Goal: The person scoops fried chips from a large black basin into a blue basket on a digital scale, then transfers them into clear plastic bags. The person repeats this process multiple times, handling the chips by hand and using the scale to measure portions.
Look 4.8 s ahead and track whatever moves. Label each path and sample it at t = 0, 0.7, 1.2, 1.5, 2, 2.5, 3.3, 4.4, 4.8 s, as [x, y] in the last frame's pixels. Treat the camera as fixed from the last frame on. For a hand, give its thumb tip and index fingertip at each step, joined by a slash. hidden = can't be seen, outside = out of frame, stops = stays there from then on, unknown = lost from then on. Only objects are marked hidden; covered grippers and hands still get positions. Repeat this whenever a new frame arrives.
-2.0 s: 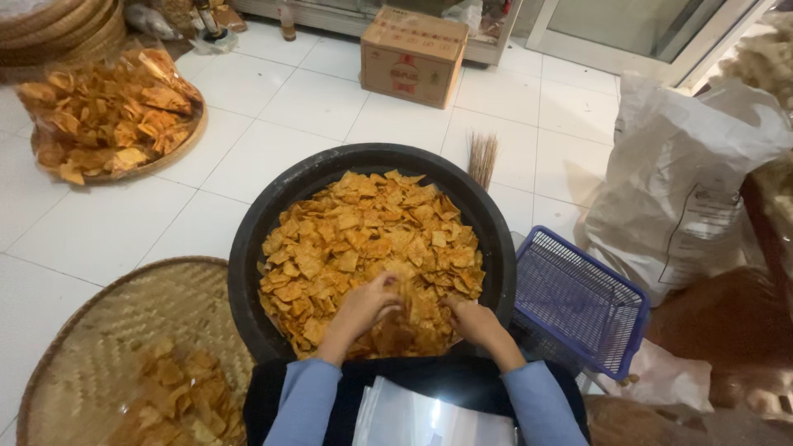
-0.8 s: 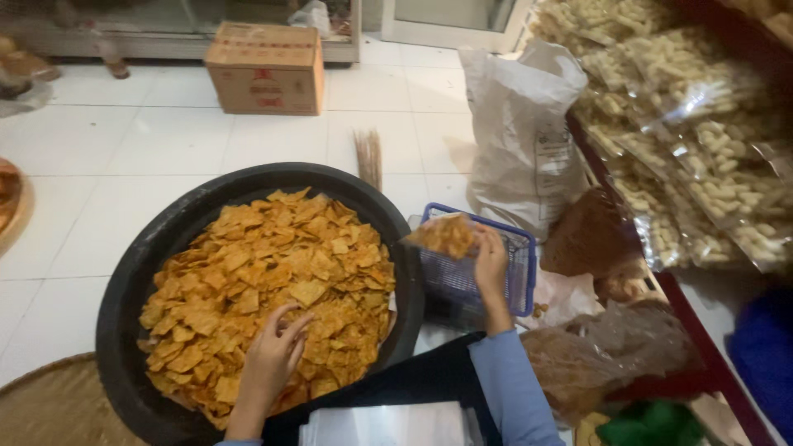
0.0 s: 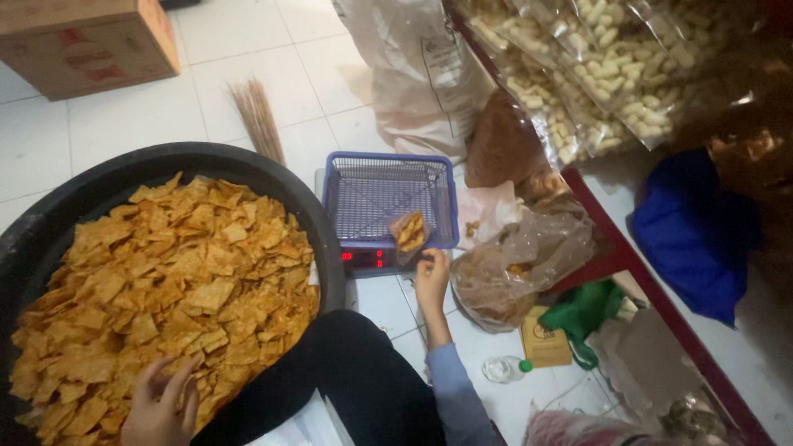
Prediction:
clear plastic bag of chips: [409, 232] [395, 242] [395, 242] [395, 242] [396, 238] [286, 282] [233, 378] [189, 394] outside
left hand: [192, 391]/[192, 366] [18, 445]/[7, 444] outside outside outside [123, 416]/[123, 404] [230, 393]/[231, 395] [145, 412]/[170, 410] outside
right hand: [423, 258]/[424, 249] [229, 356]/[221, 347] [209, 344]/[193, 334] [338, 247]/[333, 242] [410, 228]/[421, 233] [319, 266]/[319, 250] [254, 356]/[257, 345] [315, 288]/[313, 277] [310, 295]/[305, 278]

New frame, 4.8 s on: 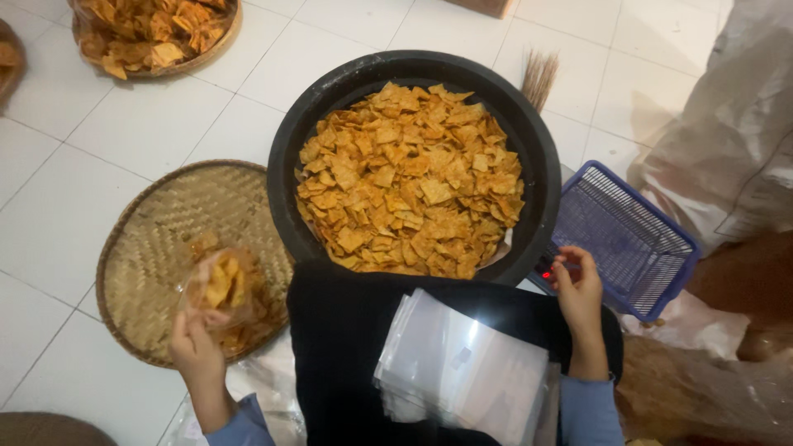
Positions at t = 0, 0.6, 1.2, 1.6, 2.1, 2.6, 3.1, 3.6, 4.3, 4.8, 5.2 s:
clear plastic bag of chips: [226, 287] [275, 280] [271, 257] stops
clear plastic bag of chips: hidden hidden hidden hidden hidden hidden [461, 372] [461, 372] [466, 375] [476, 314] [479, 298]
left hand: [195, 314]/[214, 316] [271, 276]/[281, 276] [245, 351]/[250, 339] [454, 431]/[458, 423] [479, 412]/[486, 404] [481, 347]/[493, 303] [532, 411]/[526, 371] [527, 434]/[524, 405] [532, 423]/[528, 420] [484, 357]/[483, 354] [559, 339]/[546, 337]
right hand: [556, 264]/[562, 249] [532, 259]/[536, 243] [509, 269]/[512, 249] [528, 273]/[531, 252] [531, 275]/[535, 254] [533, 278]/[537, 258] [532, 280]/[534, 262] [530, 281]/[532, 265] [534, 280]/[536, 266] [547, 271]/[549, 260] [529, 262]/[530, 250]

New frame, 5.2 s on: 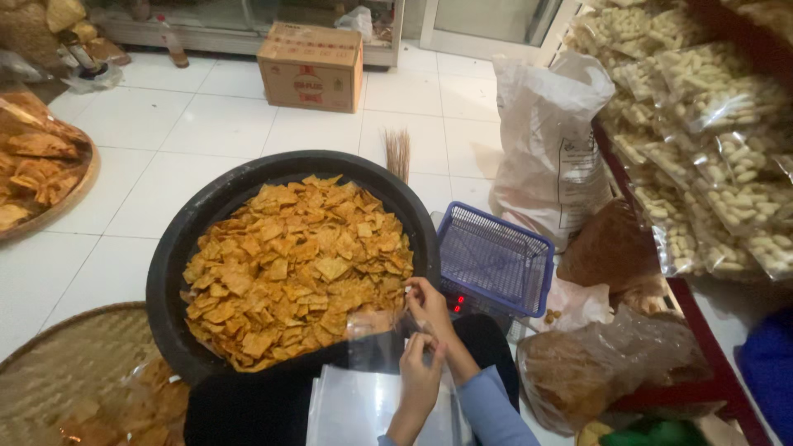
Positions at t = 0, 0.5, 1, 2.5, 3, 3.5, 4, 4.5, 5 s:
clear plastic bag of chips: [378, 338] [370, 335] [370, 336] [321, 288] [325, 299] [343, 295] [306, 289] [301, 288] [293, 290]
left hand: [444, 343]/[435, 347] [441, 349]/[428, 349] [437, 346]/[422, 349] [336, 311]/[344, 294] [335, 308]/[341, 293] [395, 345]/[401, 337] [299, 276]/[301, 270] [301, 276]/[302, 271] [295, 280]/[294, 273]
right hand: [409, 292]/[407, 283] [398, 292]/[397, 281] [394, 295]/[393, 287] [395, 297]/[395, 284] [356, 328]/[347, 313] [328, 317]/[321, 291] [367, 251]/[363, 229] [371, 244]/[383, 229] [365, 244]/[380, 234]

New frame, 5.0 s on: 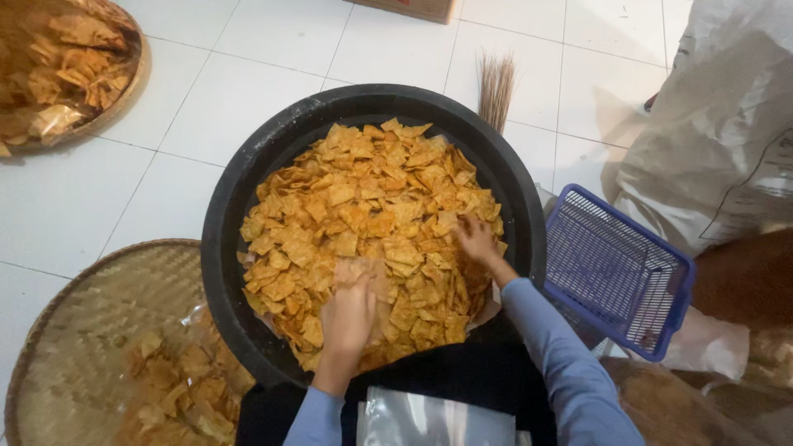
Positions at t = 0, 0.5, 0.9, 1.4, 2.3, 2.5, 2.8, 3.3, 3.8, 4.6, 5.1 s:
clear plastic bag of chips: [364, 292] [357, 289] [360, 291] [387, 294] [387, 306] [387, 311] [398, 309] [400, 311] [430, 288] [422, 298] [407, 289]
left hand: [371, 289]/[370, 276] [364, 285]/[365, 270] [357, 278]/[356, 262] [380, 278]/[383, 274] [383, 277]/[390, 263] [384, 270]/[394, 265] [387, 283]/[393, 278] [391, 294]/[404, 266] [422, 307]/[415, 258] [418, 305]/[413, 255] [378, 277]/[382, 261]
right hand: [450, 227]/[467, 213] [421, 240]/[436, 221] [397, 330]/[393, 287] [440, 281]/[435, 256] [439, 268]/[446, 239] [411, 312]/[424, 281] [412, 362]/[403, 309] [426, 322]/[422, 308] [474, 250]/[482, 228] [441, 293]/[438, 271] [434, 280]/[438, 263]

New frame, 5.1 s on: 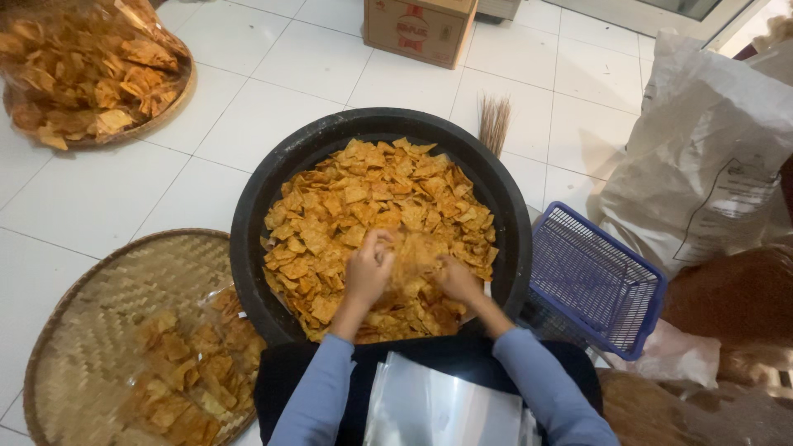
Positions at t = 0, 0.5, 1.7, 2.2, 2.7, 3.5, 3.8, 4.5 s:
clear plastic bag of chips: [409, 264] [398, 263] [423, 275] [409, 270] [394, 278] [394, 277] [390, 282] [424, 283]
left hand: [385, 253]/[389, 240] [383, 243]/[382, 240] [411, 267]/[408, 260] [400, 256]/[397, 254] [386, 258]/[384, 252] [389, 256]/[387, 253] [388, 255]/[386, 251] [413, 292]/[416, 283]
right hand: [431, 272]/[436, 259] [396, 350]/[390, 311] [463, 252]/[480, 234] [460, 266]/[468, 251] [398, 357]/[401, 313] [402, 347]/[397, 318] [418, 317]/[416, 297] [453, 277]/[456, 255]

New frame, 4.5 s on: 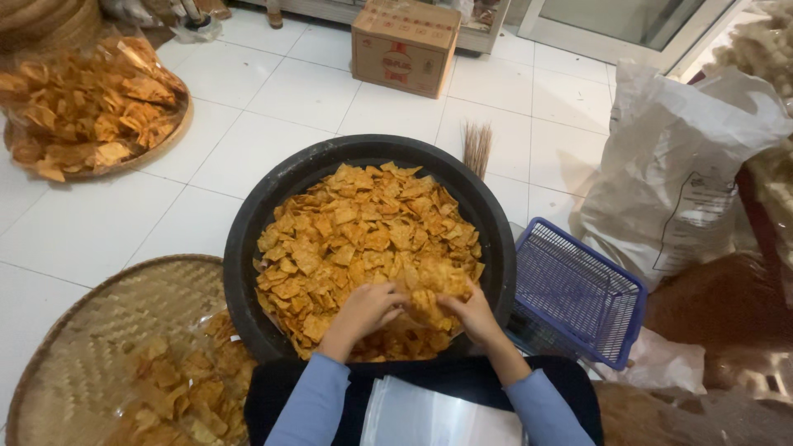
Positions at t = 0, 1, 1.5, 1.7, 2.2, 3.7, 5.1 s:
clear plastic bag of chips: [413, 304] [412, 305] [406, 304] [400, 298] [385, 302] [393, 312] [436, 329]
left hand: [402, 312]/[405, 303] [401, 311]/[401, 304] [397, 304]/[396, 297] [393, 296]/[391, 290] [388, 293]/[386, 287] [398, 304]/[398, 297] [428, 345]/[426, 334]
right hand: [441, 297]/[443, 276] [460, 278]/[461, 264] [457, 283]/[459, 268] [464, 286]/[465, 269] [426, 316]/[441, 290] [464, 287]/[464, 273] [446, 315]/[440, 294]

